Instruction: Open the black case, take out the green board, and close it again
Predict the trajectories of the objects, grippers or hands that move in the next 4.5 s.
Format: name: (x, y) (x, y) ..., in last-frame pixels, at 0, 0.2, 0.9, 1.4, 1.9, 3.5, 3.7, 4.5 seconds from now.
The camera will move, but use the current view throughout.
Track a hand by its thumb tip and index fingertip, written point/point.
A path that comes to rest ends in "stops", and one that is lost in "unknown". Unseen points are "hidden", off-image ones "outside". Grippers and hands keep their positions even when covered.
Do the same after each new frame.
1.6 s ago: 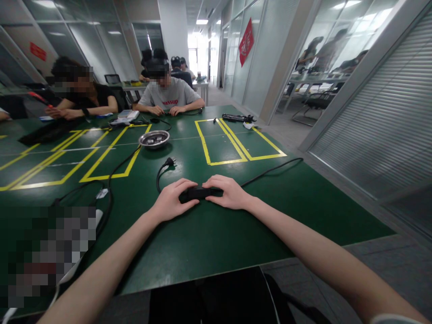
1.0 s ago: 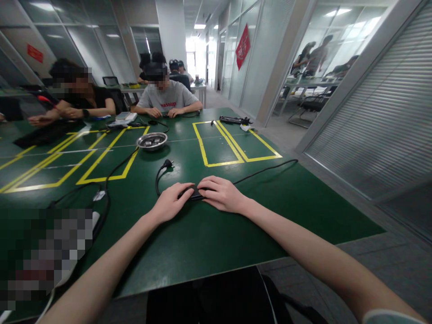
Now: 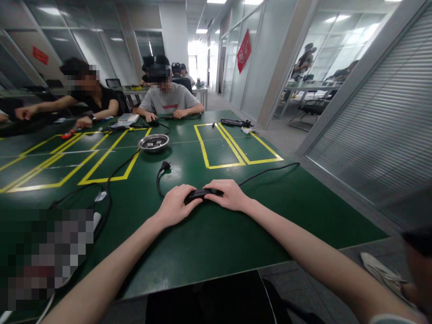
black case top cover: (202, 192) (202, 195) (235, 154) (261, 154) (272, 152) hidden hidden hidden
black case bottom shell: (202, 196) (202, 200) (234, 158) (260, 156) (271, 156) (267, 159) (267, 159) (263, 161)
left hand: (201, 200)/(197, 195) (201, 198)/(198, 194) (197, 201)/(202, 185) (197, 204)/(202, 194) stops
right hand: (203, 200)/(201, 190) (203, 206)/(195, 192) (233, 159)/(234, 147) (258, 158)/(263, 148) (266, 157)/(273, 149) (263, 160)/(268, 154) (262, 160)/(265, 156) (260, 161)/(262, 157)

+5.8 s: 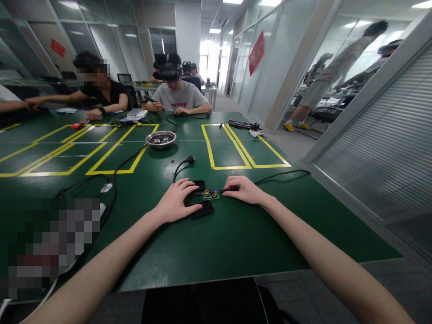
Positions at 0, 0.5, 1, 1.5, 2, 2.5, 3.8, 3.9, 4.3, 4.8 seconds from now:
green circuit board with power cords: (211, 195) (200, 196) (199, 195) (199, 206) (199, 203) stops
left hand: (200, 206)/(201, 189) (200, 204)/(201, 187) (188, 196)/(187, 196) (190, 209)/(187, 208) (188, 203)/(187, 206) (187, 200)/(187, 201) (191, 188)/(190, 180) (191, 188)/(189, 180) (191, 189)/(188, 183) (190, 191)/(189, 183)
right hand: (220, 195)/(223, 195) (211, 196)/(215, 197) (211, 193)/(214, 194) (211, 204)/(211, 204) (210, 203)/(207, 202) (211, 204)/(208, 202) (208, 190)/(202, 182) (208, 189)/(203, 182) (207, 191)/(204, 183) (208, 191)/(206, 184)

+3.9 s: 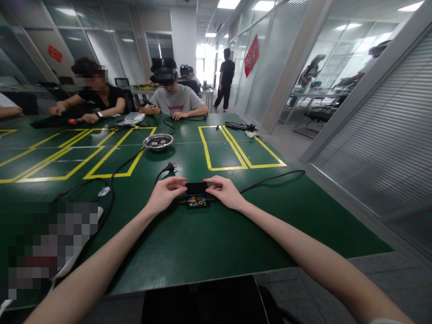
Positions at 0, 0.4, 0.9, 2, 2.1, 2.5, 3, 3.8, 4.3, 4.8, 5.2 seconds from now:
black case top cover: (196, 188) (196, 189) (196, 190) (196, 199) (196, 199) (199, 198) (201, 197) (197, 198) (199, 198) (239, 160) (261, 161)
black case bottom shell: (197, 205) (197, 205) (197, 205) (197, 205) (197, 205) (199, 205) (201, 203) (198, 203) (200, 205) (238, 163) (259, 164)
left hand: (188, 189)/(187, 182) (188, 191)/(185, 185) (187, 193)/(186, 185) (189, 197)/(187, 198) (190, 198)/(189, 197) (194, 198)/(192, 199) (201, 207)/(186, 204) (198, 205)/(199, 197) (200, 203)/(199, 204) (193, 199)/(197, 189) (194, 204)/(198, 198)
right hand: (205, 190)/(200, 183) (204, 192)/(201, 184) (205, 193)/(203, 185) (208, 205)/(204, 202) (207, 205)/(204, 202) (204, 203)/(200, 194) (205, 208)/(203, 197) (201, 204)/(197, 196) (201, 213)/(189, 201) (237, 164)/(236, 152) (258, 163)/(261, 156)

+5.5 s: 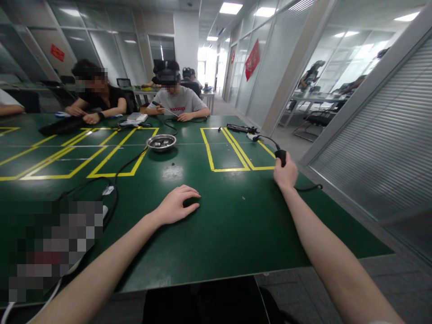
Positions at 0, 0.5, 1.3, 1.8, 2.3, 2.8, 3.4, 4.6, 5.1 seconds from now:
black case top cover: (281, 156) (268, 165) hidden hidden hidden hidden (200, 189) stops
black case bottom shell: (279, 158) (267, 167) (267, 168) (266, 168) (258, 169) (205, 217) (209, 216) (204, 214) (204, 214)
green circuit board with power cords: hidden hidden (274, 166) (275, 166) (267, 168) (206, 209) (213, 194) (202, 200) (203, 211)
left hand: (198, 204)/(201, 200) (198, 205)/(201, 202) (198, 206)/(201, 203) (198, 206)/(201, 204) (198, 206)/(201, 203) (207, 217)/(207, 198) (201, 213)/(205, 194) (191, 200)/(192, 200) (194, 211)/(191, 215)
right hand: (277, 159)/(284, 154) (263, 167)/(267, 161) (263, 165)/(271, 163) (268, 162)/(271, 163) (259, 169)/(263, 165) (206, 216)/(198, 206) (217, 197)/(221, 195) (205, 199)/(207, 202) (210, 213)/(212, 212)

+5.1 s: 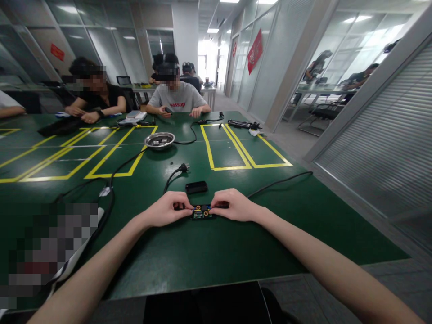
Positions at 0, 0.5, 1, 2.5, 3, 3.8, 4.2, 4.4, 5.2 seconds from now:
black case top cover: (196, 187) (196, 187) (199, 191) (203, 205) (205, 203) (208, 205) (206, 203) (218, 182) (267, 161)
black case bottom shell: (203, 216) (205, 212) (203, 209) (203, 211) (205, 208) (210, 211) (207, 207) (218, 187) (265, 164)
left hand: (193, 212)/(191, 216) (194, 207)/(194, 211) (191, 204)/(197, 189) (196, 204)/(192, 203) (203, 208)/(194, 207) (212, 215)/(206, 201) (207, 211)/(205, 198) (201, 205)/(205, 181) (202, 211)/(207, 199)
right hand: (209, 213)/(212, 212) (218, 209)/(213, 212) (208, 194)/(202, 180) (207, 201)/(203, 200) (207, 215)/(204, 201) (207, 192)/(211, 203) (209, 212)/(200, 199) (218, 188)/(214, 179) (264, 164)/(269, 159)

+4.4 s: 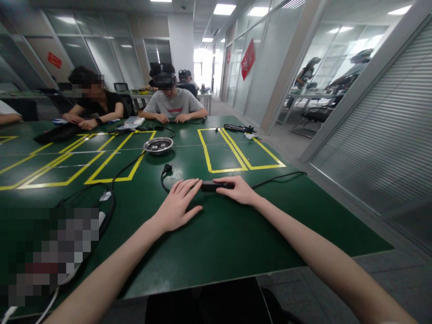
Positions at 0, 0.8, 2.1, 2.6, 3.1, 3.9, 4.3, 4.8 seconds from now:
black case top cover: (216, 184) (262, 164) hidden (277, 163) (254, 169) (206, 184) (204, 188) (200, 193)
black case bottom shell: (216, 189) (261, 166) (263, 166) (252, 168) (236, 174) (209, 203) (199, 213) (206, 216)
green circuit board with power cords: hidden hidden (270, 162) (259, 167) (272, 161) (209, 195) (203, 204) (204, 202)
left hand: (201, 207)/(204, 184) (201, 213)/(206, 201) (201, 214)/(205, 201) (201, 213)/(206, 201) (201, 214)/(206, 201) (202, 210)/(204, 198) (202, 217)/(204, 204) (197, 209)/(204, 191)
right hand: (216, 190)/(212, 182) (260, 166)/(265, 162) (265, 165)/(271, 160) (254, 170)/(258, 167) (264, 164)/(267, 162) (208, 201)/(206, 195) (204, 211)/(201, 202) (212, 202)/(215, 202)

